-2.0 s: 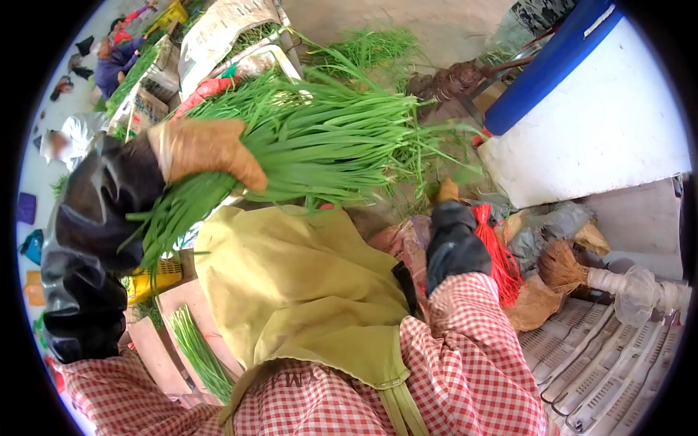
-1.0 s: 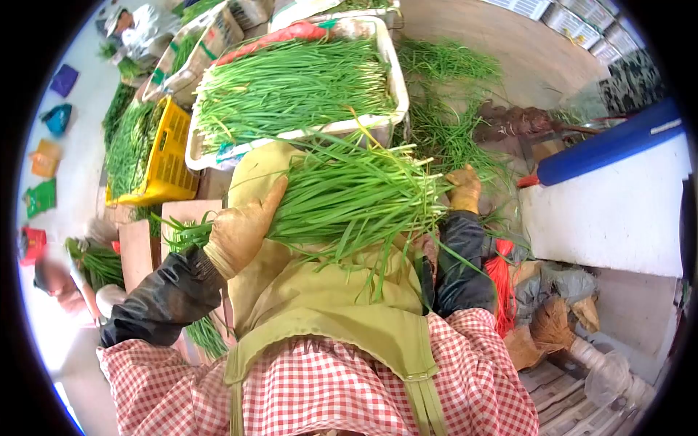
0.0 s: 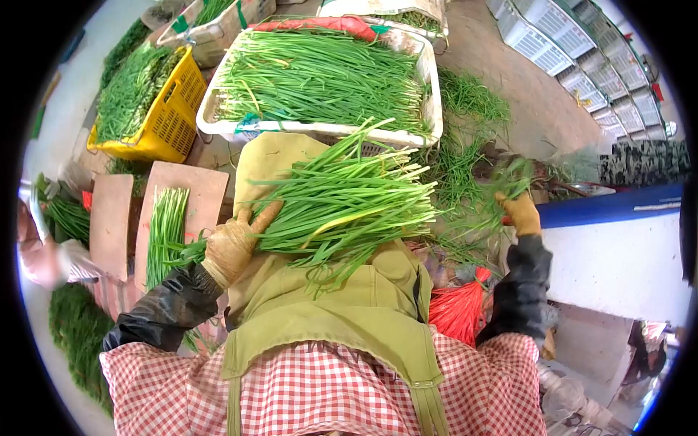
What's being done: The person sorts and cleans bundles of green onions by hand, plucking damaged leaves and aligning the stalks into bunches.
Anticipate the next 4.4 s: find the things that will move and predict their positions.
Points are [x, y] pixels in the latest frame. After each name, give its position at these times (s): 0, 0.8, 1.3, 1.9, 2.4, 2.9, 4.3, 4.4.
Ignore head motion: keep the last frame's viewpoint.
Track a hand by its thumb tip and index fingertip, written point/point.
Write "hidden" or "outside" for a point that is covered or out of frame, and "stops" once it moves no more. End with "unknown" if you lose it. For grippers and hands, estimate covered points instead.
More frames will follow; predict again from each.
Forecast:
left hand: [261, 238]/[278, 200] [270, 266]/[287, 206] [276, 264]/[294, 208] [260, 239]/[284, 204] [260, 234]/[283, 199] [260, 239]/[284, 205] [266, 239]/[288, 207] [267, 241]/[287, 209]
right hand: [503, 183]/[506, 181] [479, 156]/[493, 160] [421, 139]/[429, 149] [441, 138]/[452, 153] [467, 152]/[459, 152] [376, 148]/[390, 149] [447, 172]/[444, 169] [434, 172]/[431, 170]

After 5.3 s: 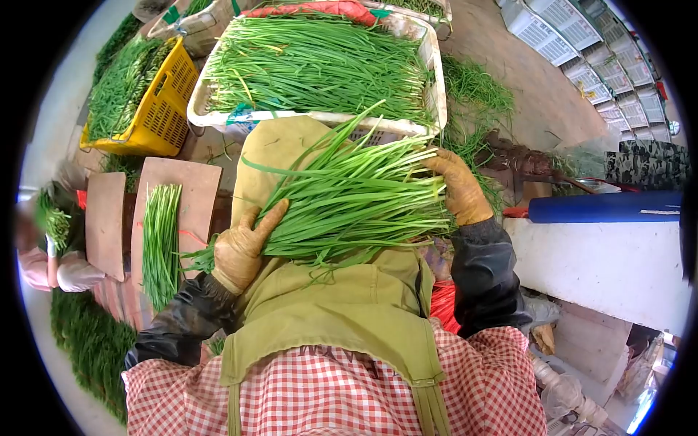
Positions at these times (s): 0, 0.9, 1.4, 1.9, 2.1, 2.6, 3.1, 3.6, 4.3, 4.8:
bunch of green onions: [340, 205] [377, 186] [320, 210] [394, 194] [326, 219] [323, 214] [315, 209] [310, 213] [314, 217] [288, 238]
left hand: [267, 240]/[286, 202] [329, 195]/[378, 147] [265, 278]/[274, 279] [311, 270]/[316, 279] [273, 263]/[271, 277] [256, 273]/[253, 282] [257, 268]/[263, 274] [260, 271]/[270, 261] [251, 269]/[263, 262] [253, 260]/[265, 260]
right hand: [426, 158]/[417, 161] [525, 189]/[516, 197] [436, 226]/[433, 217] [519, 154]/[495, 135] [486, 175]/[486, 179] [488, 199]/[486, 197] [476, 155]/[483, 165] [383, 146]/[372, 143] [437, 212]/[440, 202] [414, 194]/[406, 181]

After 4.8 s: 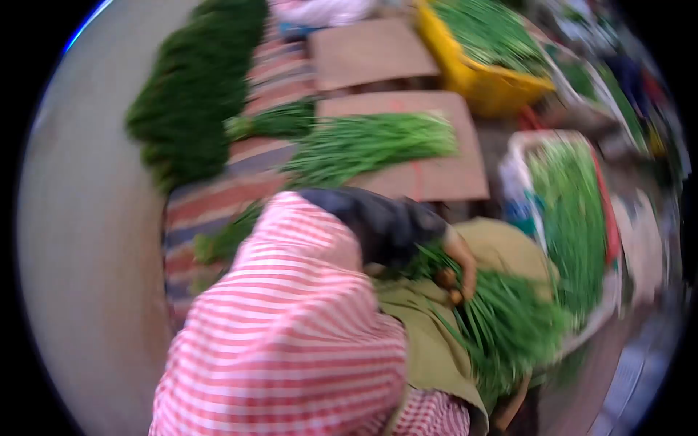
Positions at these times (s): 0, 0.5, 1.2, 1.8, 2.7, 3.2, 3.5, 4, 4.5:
bunch of green onions: [496, 316] [507, 305] [514, 312] [514, 316] [513, 323] [509, 322] [507, 321] [505, 312] [506, 302]
left hand: [463, 287]/[463, 295] [469, 264]/[451, 264] [481, 280]/[462, 285] [486, 291]/[469, 301] [478, 319]/[493, 294] [465, 319]/[494, 292] [466, 319]/[480, 300] [473, 294]/[453, 295] [454, 283]/[440, 285]
right hand: [522, 372]/[524, 360] [519, 420]/[520, 413] [546, 392]/[547, 387] [539, 410]/[536, 411] [545, 386]/[545, 387] [550, 355]/[557, 348] [551, 346]/[548, 342] [535, 396]/[532, 401] [536, 388]/[525, 385]

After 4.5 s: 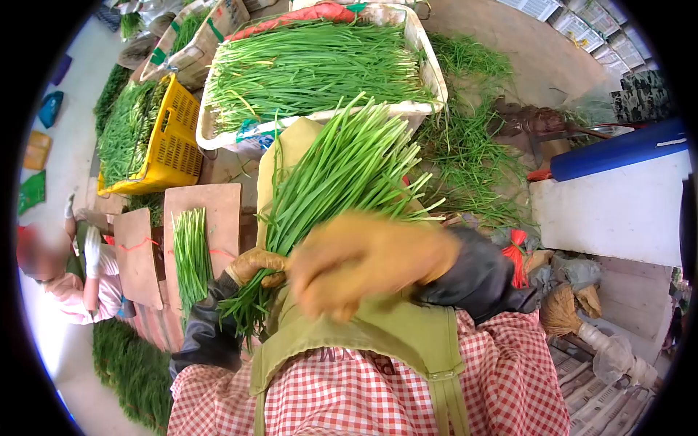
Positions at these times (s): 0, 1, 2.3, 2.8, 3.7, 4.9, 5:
bunch of green onions: [327, 191] [334, 198] [346, 207] [345, 209] stops
left hand: [282, 267]/[288, 275] [278, 260]/[288, 272] [264, 240]/[298, 204] [268, 252]/[293, 219] [271, 253]/[298, 218] [280, 257]/[293, 217] [287, 259]/[293, 216]
right hand: [323, 271]/[322, 282] [450, 135]/[446, 130] [481, 135]/[472, 128] [475, 213]/[461, 201] [441, 144]/[429, 158] [418, 181]/[426, 157] [420, 185]/[430, 163]

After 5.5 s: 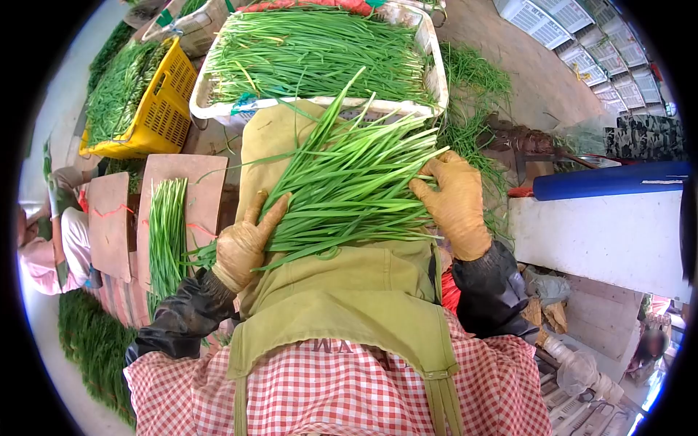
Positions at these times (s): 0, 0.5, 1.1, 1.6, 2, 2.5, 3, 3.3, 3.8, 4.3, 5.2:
bunch of green onions: [336, 196] [341, 192] [342, 199] [339, 215] [349, 212] [360, 199] [362, 201] [357, 203] [363, 201] stops
left hand: [280, 248]/[287, 195] [276, 247]/[287, 198] [272, 247]/[290, 203] [279, 291]/[280, 232] [278, 140]/[283, 81] [366, 171]/[390, 179] [358, 169]/[373, 182] [355, 169]/[371, 181] [351, 165]/[363, 177] [359, 162]/[376, 181] [357, 174]/[382, 186]
right hand: [414, 186]/[425, 174] [451, 167]/[454, 165] [389, 159]/[386, 152] [411, 97]/[364, 82] [425, 100]/[401, 96] [442, 82]/[412, 77] [429, 186]/[442, 173] [419, 196]/[430, 186] [464, 167]/[470, 160] [458, 216]/[446, 195] [502, 218]/[450, 172]

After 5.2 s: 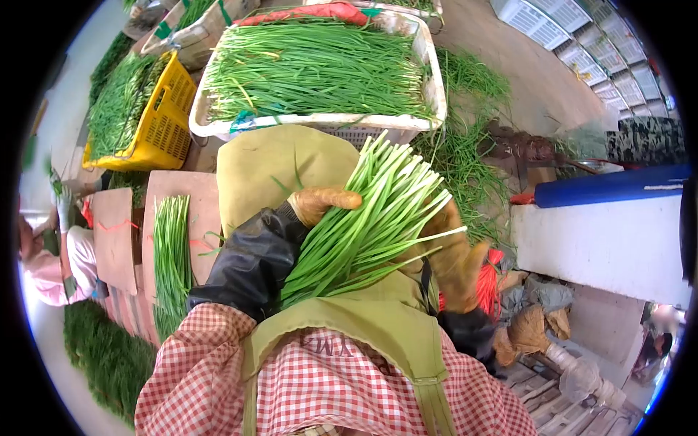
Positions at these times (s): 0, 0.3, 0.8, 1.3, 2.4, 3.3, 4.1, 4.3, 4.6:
bunch of green onions: [360, 227] [364, 251] [395, 230] [536, 17] [381, 98] [444, 137] [425, 185] [374, 184] [307, 189]
left hand: [352, 198]/[378, 207] [392, 241]/[401, 243] [381, 212]/[396, 194] [390, 51]/[455, 91] [390, 142]/[398, 145] [395, 194]/[391, 188] [339, 222]/[349, 205] [275, 197]/[281, 175] [227, 187]/[228, 171]
right hand: [496, 241]/[446, 191] [458, 193]/[442, 151] [536, 146]/[515, 134] [463, 33]/[447, 20] [459, 175]/[448, 178] [478, 152]/[467, 145] [327, 256]/[307, 182] [353, 224]/[350, 170] [486, 192]/[500, 174]

